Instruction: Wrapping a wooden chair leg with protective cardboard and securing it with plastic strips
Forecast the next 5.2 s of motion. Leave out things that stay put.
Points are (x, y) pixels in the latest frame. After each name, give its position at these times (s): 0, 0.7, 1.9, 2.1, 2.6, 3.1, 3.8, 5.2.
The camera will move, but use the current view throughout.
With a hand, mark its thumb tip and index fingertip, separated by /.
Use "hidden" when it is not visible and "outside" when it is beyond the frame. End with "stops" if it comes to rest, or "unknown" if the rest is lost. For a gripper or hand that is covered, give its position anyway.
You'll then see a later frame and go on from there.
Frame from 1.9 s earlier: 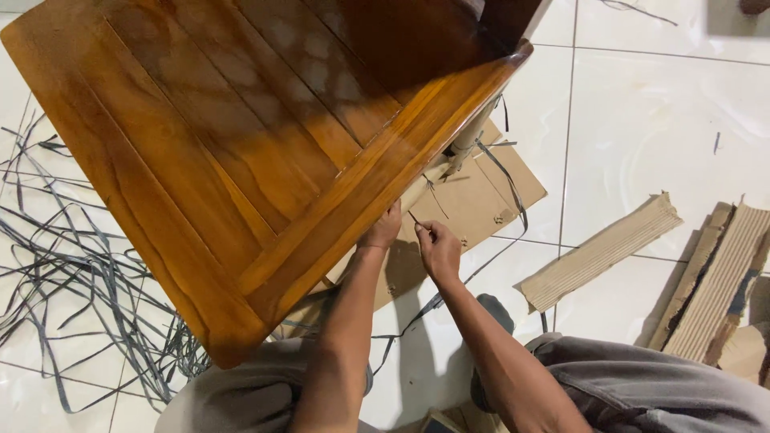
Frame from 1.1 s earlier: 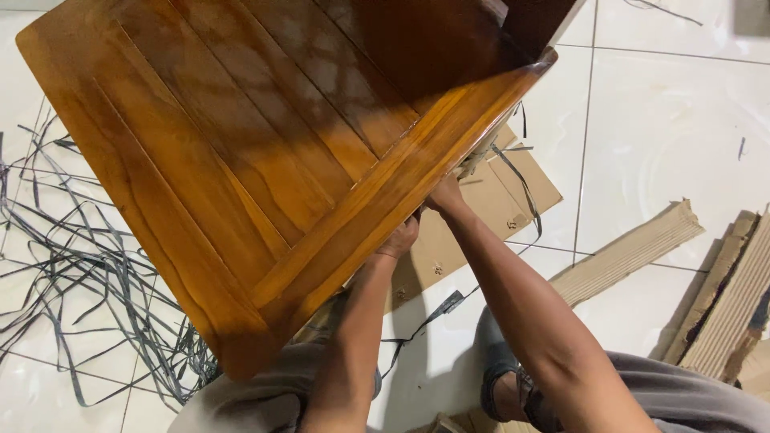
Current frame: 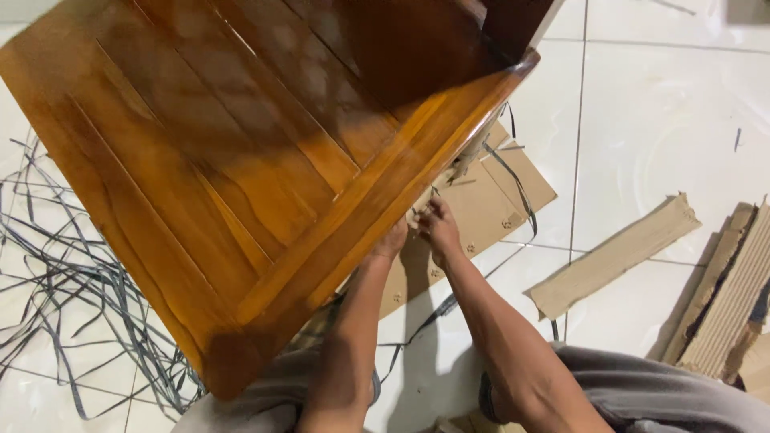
short black plastic tie strip: (431, 196) (416, 212) (421, 215) stops
left hand: (401, 217)/(399, 203) (395, 208)/(395, 193) (408, 209)/(404, 199) (396, 207)/(395, 200) (403, 203)/(405, 195) (399, 213)/(402, 208) (408, 213)/(408, 201) (423, 217)/(424, 218)
right hand: (426, 211)/(429, 198) (422, 223)/(424, 226) (434, 226)/(435, 230) (436, 229)/(436, 234) (426, 226)/(430, 229) (422, 231)/(423, 231) (423, 227)/(420, 226) (426, 217)/(428, 220)

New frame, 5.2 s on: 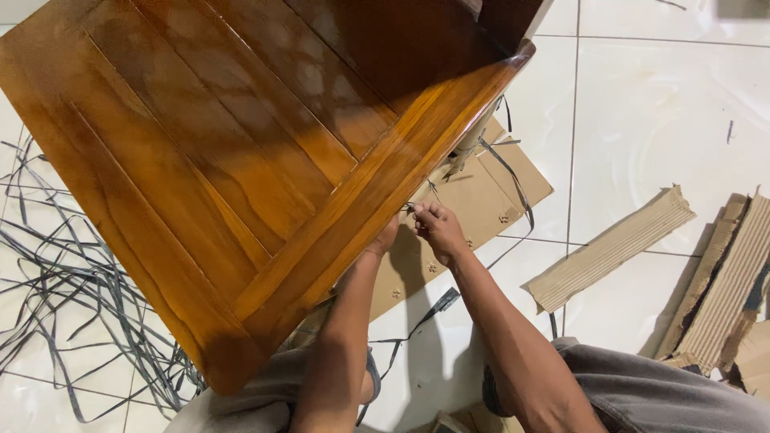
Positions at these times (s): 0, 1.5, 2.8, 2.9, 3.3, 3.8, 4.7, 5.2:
left hand: (413, 209)/(414, 210) (405, 209)/(402, 203) (390, 216)/(393, 196) (389, 218)/(393, 198) (389, 216)/(394, 197) (394, 216)/(397, 200) (390, 212)/(394, 195) (390, 212)/(393, 194)

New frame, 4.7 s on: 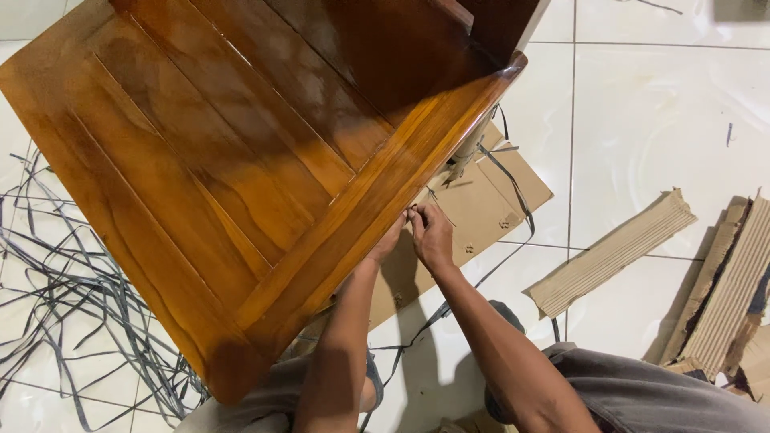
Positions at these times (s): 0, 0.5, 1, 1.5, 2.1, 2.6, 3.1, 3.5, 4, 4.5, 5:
short black plastic tie strip: (409, 209) (412, 207) (406, 211) (406, 210) (406, 210) (405, 212) (406, 210) (404, 210) (407, 213) (399, 224) (399, 224)
left hand: (389, 216)/(391, 199) (388, 216)/(391, 199) (388, 215)/(391, 196) (387, 214)/(390, 194) (386, 214)/(390, 193) (398, 219)/(386, 210) (395, 219)/(398, 209) (398, 226)/(395, 210) (396, 222)/(391, 210) (390, 249)/(368, 219) (360, 257)/(349, 251)
right hand: (410, 213)/(412, 216) (410, 208)/(418, 207) (408, 213)/(407, 209) (408, 213)/(409, 211) (412, 214)/(409, 215) (411, 214)/(406, 211) (407, 214)/(406, 212) (405, 214)/(405, 211) (415, 227)/(414, 224) (425, 256)/(424, 253) (436, 288)/(437, 285)

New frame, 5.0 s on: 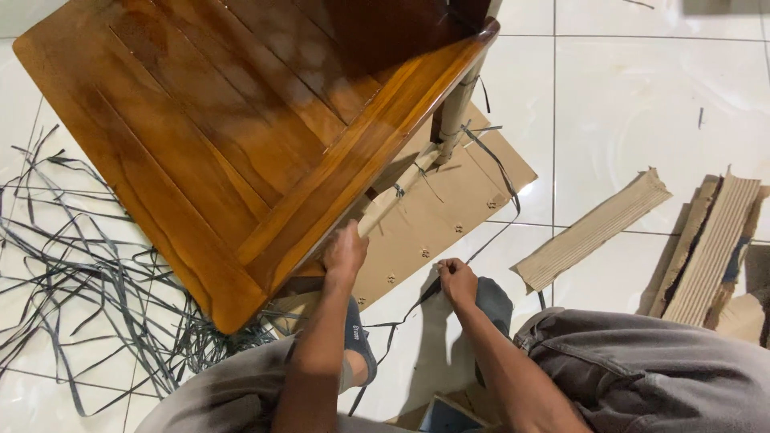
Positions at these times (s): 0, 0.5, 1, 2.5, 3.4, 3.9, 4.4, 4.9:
short black plastic tie strip: hidden hidden hidden (303, 351) (288, 345) (300, 355) (346, 330) (376, 274)
left hand: (366, 239)/(356, 233) (372, 235)/(349, 205) (421, 287)/(421, 281) (306, 352)/(303, 347) (278, 346)/(273, 344) (293, 354)/(292, 358) (340, 330)/(339, 330) (393, 324)/(391, 321)
right hand: (440, 267)/(440, 266) (439, 273)/(440, 273) (436, 286)/(438, 286) (377, 326)/(375, 321) (376, 325)/(375, 321) (375, 326)/(373, 321) (356, 320)/(359, 324) (386, 279)/(379, 281)

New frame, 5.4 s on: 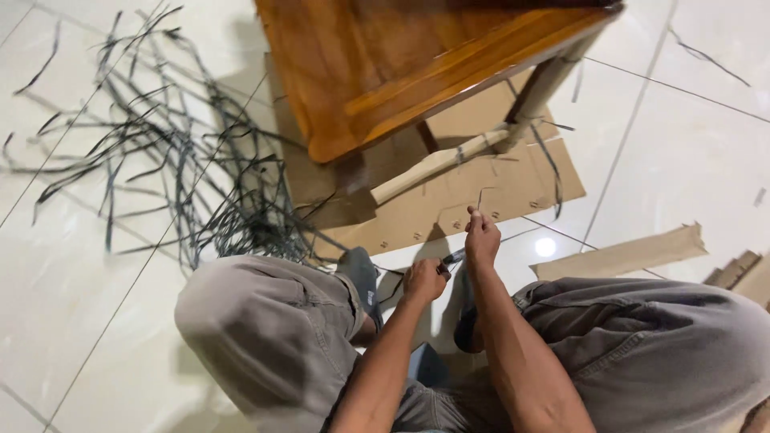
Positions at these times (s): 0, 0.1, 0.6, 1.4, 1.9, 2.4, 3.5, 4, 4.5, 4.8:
short black plastic tie strip: (480, 198) (492, 203) (483, 231) (449, 228) (435, 221) (421, 203) (421, 193) (414, 197) (405, 189) (405, 186)
left hand: (444, 272)/(444, 274) (449, 265)/(447, 264) (417, 206)/(419, 173) (431, 192)/(412, 184) (423, 193)/(401, 185) (425, 183)/(410, 185) (400, 202)/(398, 189) (395, 198)/(395, 192) (398, 174)/(400, 165) (400, 174)/(402, 166)
right hand: (474, 212)/(469, 209) (488, 217)/(483, 213) (488, 246)/(485, 244) (456, 243)/(453, 245) (443, 232)/(439, 237) (429, 209)/(423, 215) (420, 179)/(421, 191) (417, 180)/(416, 194) (405, 193)/(403, 197) (408, 195)/(406, 194)

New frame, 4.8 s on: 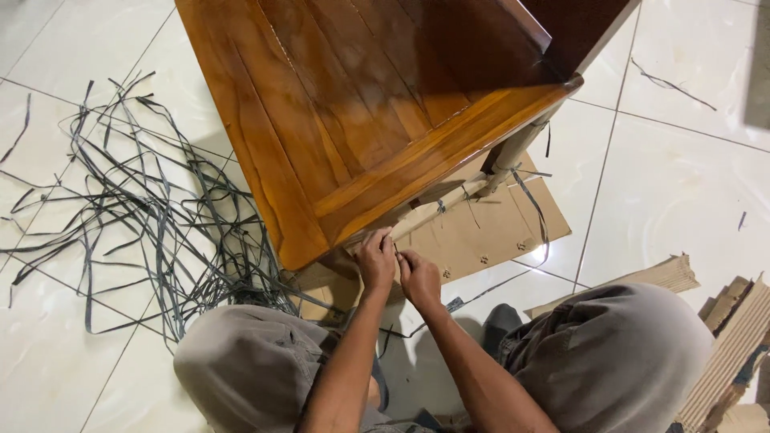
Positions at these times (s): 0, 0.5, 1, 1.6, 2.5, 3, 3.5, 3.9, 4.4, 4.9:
short black plastic tie strip: (396, 249) (394, 229) (393, 235) (410, 245) (403, 247) (402, 241) (404, 239) (408, 235) (403, 232) (398, 226)
left hand: (390, 238)/(392, 229) (386, 235)/(388, 229) (388, 244)/(392, 236) (390, 254)/(386, 235) (387, 234)/(387, 245) (396, 221)/(392, 232) (404, 217)/(394, 227) (409, 220)/(402, 223) (402, 227)/(394, 236) (404, 228)/(397, 232)
right hand: (400, 259)/(397, 256) (396, 223)/(397, 230) (395, 216)/(393, 219) (418, 241)/(415, 237) (405, 255)/(409, 262) (409, 245)/(414, 252) (413, 239)/(414, 241) (411, 238)/(436, 212) (410, 239)/(405, 232) (410, 236)/(400, 227)

